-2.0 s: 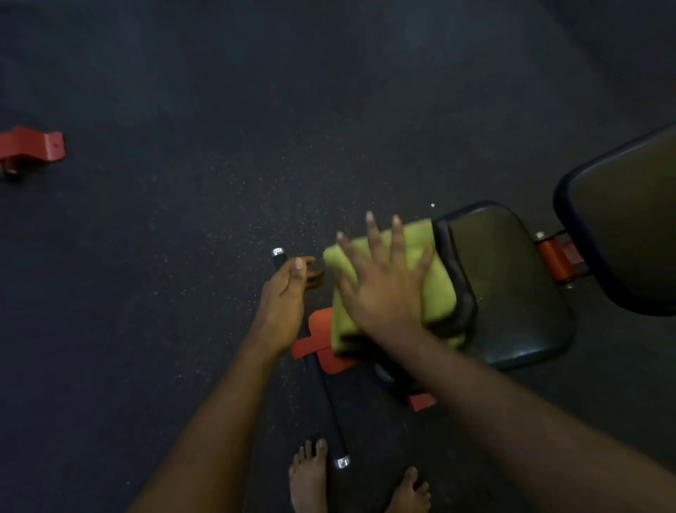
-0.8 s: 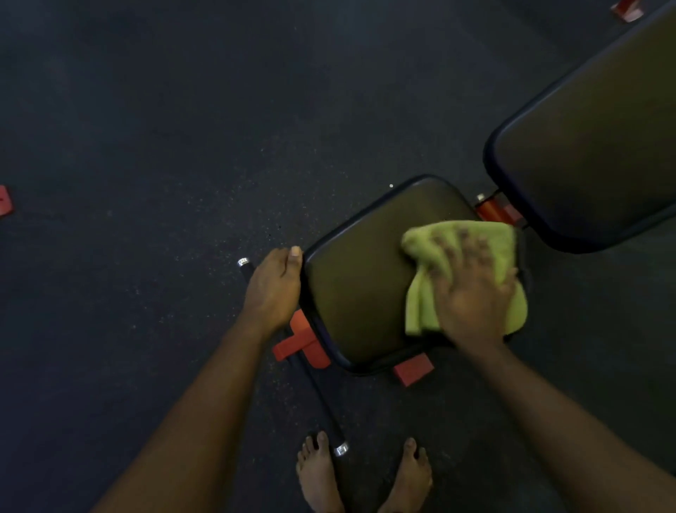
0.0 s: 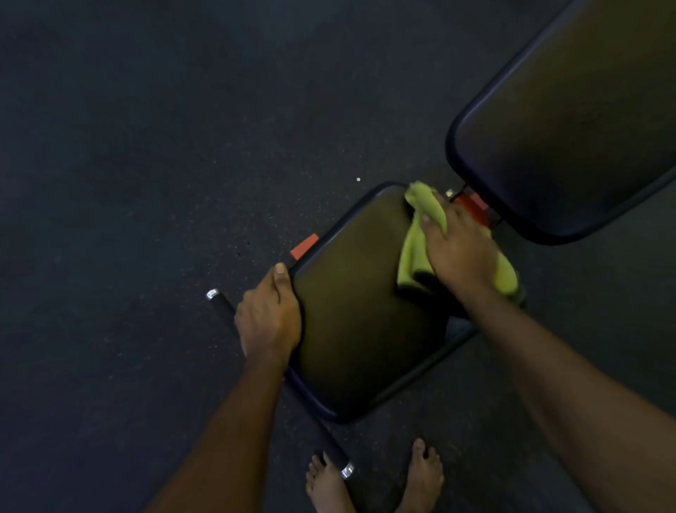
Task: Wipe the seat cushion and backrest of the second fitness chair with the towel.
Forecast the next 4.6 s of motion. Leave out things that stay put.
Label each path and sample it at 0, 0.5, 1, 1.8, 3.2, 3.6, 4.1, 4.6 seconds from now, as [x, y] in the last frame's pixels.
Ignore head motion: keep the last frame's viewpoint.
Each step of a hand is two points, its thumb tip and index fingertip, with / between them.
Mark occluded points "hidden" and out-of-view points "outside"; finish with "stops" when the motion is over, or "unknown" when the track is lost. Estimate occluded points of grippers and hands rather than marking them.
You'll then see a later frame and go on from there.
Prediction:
yellow-green towel with dark trim: [452, 248] [458, 250] [462, 251] [455, 268] [446, 320] [469, 284] [391, 208] [320, 276]
left hand: [277, 265]/[282, 276] [278, 268]/[289, 294] [276, 267]/[289, 295] [276, 269]/[279, 294] [304, 260]/[305, 256] [303, 263]/[303, 265] [295, 262]/[302, 282] [177, 333]/[213, 332]
right hand: [428, 215]/[440, 193] [434, 221]/[439, 195] [443, 231]/[446, 204] [430, 226]/[452, 211] [454, 316]/[498, 322] [467, 269]/[493, 257] [360, 183]/[365, 179] [253, 299]/[272, 289]

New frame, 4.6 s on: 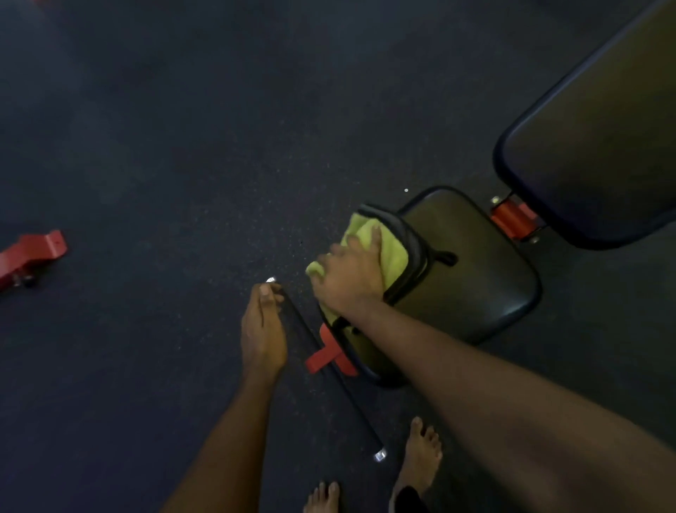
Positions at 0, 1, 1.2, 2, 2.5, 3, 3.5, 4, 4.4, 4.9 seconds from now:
yellow-green towel with dark trim: [372, 260] outside hidden outside outside outside outside outside outside outside
left hand: [262, 287]/[285, 292] outside/[636, 142] unknown
right hand: [315, 272]/[329, 269] outside unknown

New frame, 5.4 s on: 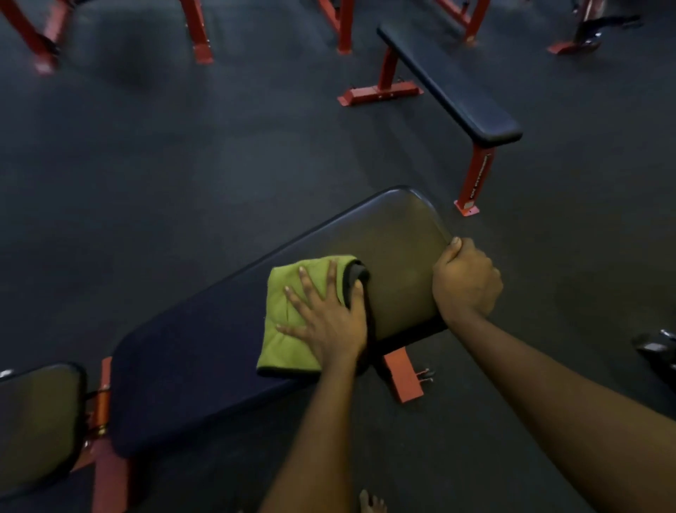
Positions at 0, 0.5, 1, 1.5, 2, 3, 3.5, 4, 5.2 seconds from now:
yellow-green towel with dark trim: [311, 314] [315, 320] [306, 308] [269, 319] [251, 357] [257, 353] [313, 323] [405, 304] [232, 300]
left hand: [356, 282]/[328, 262] [354, 282]/[322, 264] [211, 387]/[214, 380] [188, 419]/[183, 419] [160, 457]/[168, 447] [172, 439]/[176, 439] [201, 416]/[206, 414] [282, 370]/[274, 365] [182, 430]/[190, 423]
right hand: [461, 241]/[459, 254] [461, 242]/[458, 253] [260, 337]/[268, 283] [247, 348]/[227, 331] [236, 395]/[209, 388] [252, 389]/[220, 389] [306, 363]/[280, 361] [392, 347]/[359, 329] [202, 326]/[188, 316]

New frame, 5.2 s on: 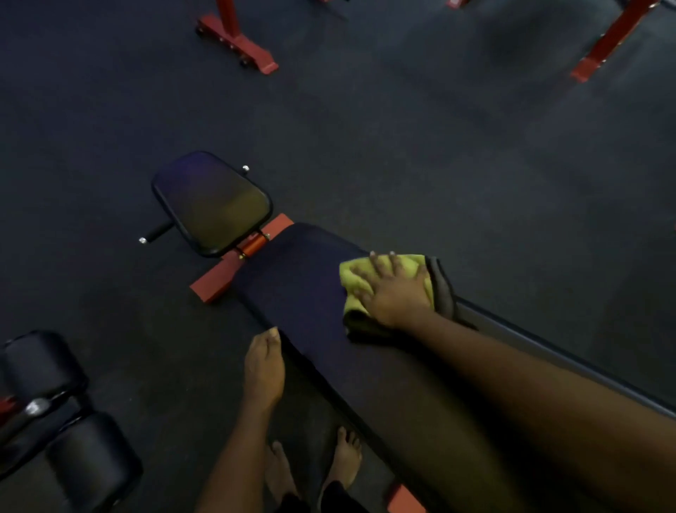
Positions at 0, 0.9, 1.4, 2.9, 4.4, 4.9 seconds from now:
yellow-green towel with dark trim: [393, 294] [312, 292] [333, 335] [317, 240] [276, 241] [316, 233]
left hand: [269, 330]/[276, 329] [224, 293]/[239, 293] [226, 301]/[239, 297] [237, 285]/[229, 284] [221, 283]/[223, 279] [240, 270]/[231, 272]
right hand: [356, 286]/[355, 265] [286, 301]/[277, 283] [305, 365]/[290, 334] [288, 237]/[295, 225] [257, 240]/[266, 236] [301, 218]/[316, 224]

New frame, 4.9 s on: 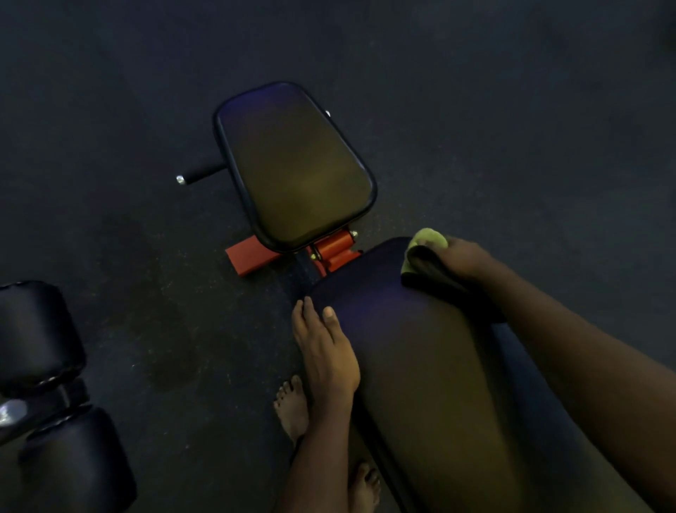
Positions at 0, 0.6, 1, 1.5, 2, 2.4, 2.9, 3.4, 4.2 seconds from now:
yellow-green towel with dark trim: [433, 262] [505, 327] [504, 327] [663, 486] outside outside outside hidden outside
left hand: [327, 306]/[306, 294] [343, 329]/[313, 320] [398, 410]/[350, 391] outside/[404, 482] outside outside outside outside outside
right hand: [421, 238]/[431, 244] [504, 313]/[500, 310] [501, 317]/[502, 310] outside/[657, 433] outside outside unknown

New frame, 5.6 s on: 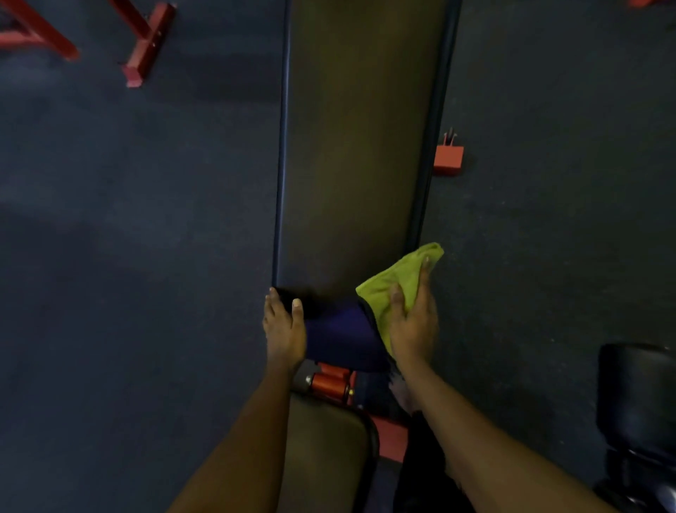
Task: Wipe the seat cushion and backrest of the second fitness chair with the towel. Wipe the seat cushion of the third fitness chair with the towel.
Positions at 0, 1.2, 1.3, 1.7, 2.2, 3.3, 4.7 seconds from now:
yellow-green towel with dark trim: [395, 291] outside outside outside outside outside outside
left hand: [295, 300]/[271, 288] [261, 17]/[261, 31] outside/[261, 28] outside outside outside outside
right hand: [394, 285]/[427, 265] outside outside outside outside outside outside

